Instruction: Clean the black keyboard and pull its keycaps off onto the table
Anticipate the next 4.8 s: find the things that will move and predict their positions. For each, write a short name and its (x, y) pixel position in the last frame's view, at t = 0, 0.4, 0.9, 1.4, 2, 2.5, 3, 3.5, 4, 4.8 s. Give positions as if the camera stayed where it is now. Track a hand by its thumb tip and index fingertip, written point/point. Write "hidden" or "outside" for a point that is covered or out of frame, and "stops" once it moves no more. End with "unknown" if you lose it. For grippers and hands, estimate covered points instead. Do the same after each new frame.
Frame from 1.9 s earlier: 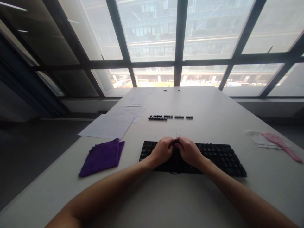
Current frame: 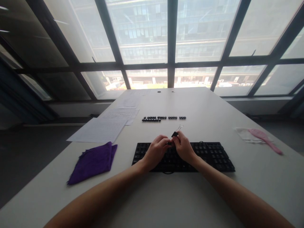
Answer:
wire keycap puller with black handle: (175, 134) (175, 134) (174, 135) (174, 135) (173, 137) (171, 144) (176, 139) (176, 140) (176, 140) (179, 136)
black keycap: (171, 141) (160, 128) (161, 120) stops
left hand: (169, 144)/(172, 142) (161, 128)/(162, 127) (163, 121)/(163, 121) (162, 121)/(162, 120) (169, 140)/(173, 142) (168, 146)/(171, 149) (174, 151)/(174, 148) (174, 149)/(174, 149) (174, 149)/(174, 149) (170, 147)/(176, 143)
right hand: (173, 137)/(173, 139) (174, 137)/(173, 139) (173, 138)/(172, 140) (172, 138)/(172, 140) (175, 139)/(174, 142) (174, 145)/(173, 148) (176, 143)/(175, 145) (177, 143)/(175, 146) (177, 142)/(176, 145) (177, 138)/(177, 141)

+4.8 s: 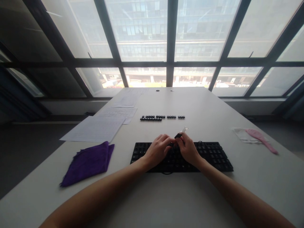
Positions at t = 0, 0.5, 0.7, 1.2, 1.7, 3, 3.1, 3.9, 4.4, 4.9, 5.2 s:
wire keycap puller with black handle: (179, 136) (180, 134) (179, 135) (179, 135) (179, 135) (176, 140) (175, 141) (180, 140) (183, 138) (184, 135) (185, 134)
black keycap: (173, 142) (169, 141) (163, 132) (164, 121) stops
black keycap: hidden hidden hidden hidden hidden hidden hidden hidden (178, 143) (179, 142) (173, 137)
left hand: (170, 147)/(175, 143) (169, 143)/(171, 141) (164, 134)/(164, 131) (164, 123)/(165, 123) (163, 120)/(164, 120) (172, 144)/(174, 148) (171, 145)/(173, 147) (177, 150)/(177, 148) (177, 147)/(177, 142) (178, 147)/(181, 144) (173, 140)/(174, 137)
right hand: (177, 138)/(177, 141) (178, 136)/(178, 139) (177, 137)/(177, 139) (178, 137)/(177, 139) (177, 137)/(177, 139) (178, 143)/(178, 146) (178, 144)/(177, 147) (179, 142)/(178, 145) (180, 140)/(179, 142) (181, 137)/(182, 139) (182, 136)/(182, 138)

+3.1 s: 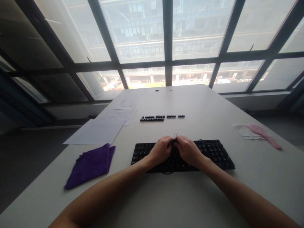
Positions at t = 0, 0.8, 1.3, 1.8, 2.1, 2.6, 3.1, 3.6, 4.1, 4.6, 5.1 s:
wire keycap puller with black handle: (175, 141) (179, 140) (182, 137) (183, 134) (184, 134) (184, 134) (183, 135) (185, 134) (182, 137) (178, 142) (182, 138)
black keycap: hidden hidden (176, 143) (178, 142) (171, 137) (166, 126) (165, 119) stops
left hand: (171, 144)/(173, 147) (176, 149)/(177, 148) (176, 146)/(177, 142) (177, 146)/(181, 143) (172, 139)/(173, 137) (166, 126)/(167, 126) (166, 120)/(166, 119) (165, 121)/(167, 119) (176, 143)/(179, 146) (178, 149)/(179, 149) (181, 149)/(181, 147)
right hand: (177, 143)/(176, 146) (179, 142)/(178, 145) (179, 140)/(179, 142) (180, 136)/(181, 138) (181, 135)/(182, 137) (180, 136)/(181, 139) (180, 137)/(180, 139) (182, 135)/(182, 138) (180, 139)/(180, 142) (180, 143)/(179, 147) (182, 141)/(182, 144)

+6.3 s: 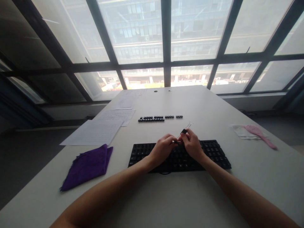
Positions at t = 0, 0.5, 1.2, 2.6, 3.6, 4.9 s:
wire keycap puller with black handle: (184, 132) (182, 133) (181, 134) (182, 140) (186, 137) (189, 135)
black keycap: (176, 141) (166, 126) (164, 119) stops
black keycap: hidden hidden hidden hidden (181, 144) (168, 127)
left hand: (176, 143)/(178, 142) (166, 126)/(167, 126) (166, 120)/(167, 120) (177, 146)/(180, 147) (181, 148)/(182, 145) (169, 127)/(169, 127)
right hand: (180, 133)/(182, 137) (179, 135)/(180, 138) (178, 136)/(179, 139) (181, 143)/(181, 146) (184, 140)/(183, 142) (186, 136)/(186, 139)

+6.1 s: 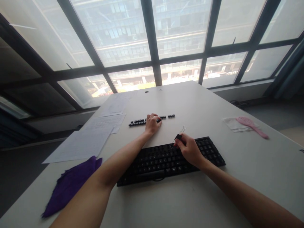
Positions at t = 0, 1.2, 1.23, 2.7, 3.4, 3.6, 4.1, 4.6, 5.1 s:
wire keycap puller with black handle: (179, 137) (179, 137) (179, 137) (180, 140) (180, 142) (180, 141) (181, 139) (184, 134) (188, 130)
black keycap: hidden hidden hidden hidden hidden hidden (177, 147) (176, 144) (166, 130)
left hand: (161, 121)/(161, 120) (160, 121)/(161, 120) (160, 121)/(161, 120) (172, 151)/(180, 145) (176, 151)/(179, 150) (177, 150)/(179, 150) (177, 150)/(180, 148) (175, 148)/(178, 142) (165, 132)/(166, 132)
right hand: (176, 139)/(176, 143) (176, 139)/(177, 143) (176, 139)/(177, 143) (179, 143)/(178, 145) (179, 144)/(178, 147) (180, 143)/(179, 146) (181, 142)/(180, 145) (181, 136)/(182, 140) (184, 131)/(185, 135)

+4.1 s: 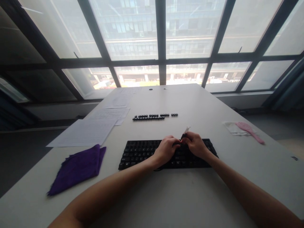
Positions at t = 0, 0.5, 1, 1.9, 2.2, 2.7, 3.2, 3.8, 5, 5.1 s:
wire keycap puller with black handle: (184, 136) (188, 131) (192, 128) (190, 129) (190, 129) (191, 129) (192, 132) (190, 135) (188, 139) (189, 139)
black keycap: (181, 142) (180, 139) (170, 126) (168, 117) stops
left hand: (179, 145)/(182, 144) (178, 143)/(181, 138) (169, 128)/(170, 128) (167, 118)/(168, 118) (167, 117)/(168, 116) (183, 134)/(186, 135) (182, 139)/(187, 142) (185, 142)/(188, 142) (189, 146)/(186, 145) (190, 146)/(186, 145)
right hand: (184, 139)/(183, 141) (185, 133)/(185, 136) (188, 129)/(188, 133) (187, 129)/(187, 133) (187, 129)/(187, 133) (189, 132)/(189, 136) (190, 136)/(190, 138) (189, 137)/(189, 139) (187, 141)/(186, 144) (187, 140)/(186, 143)

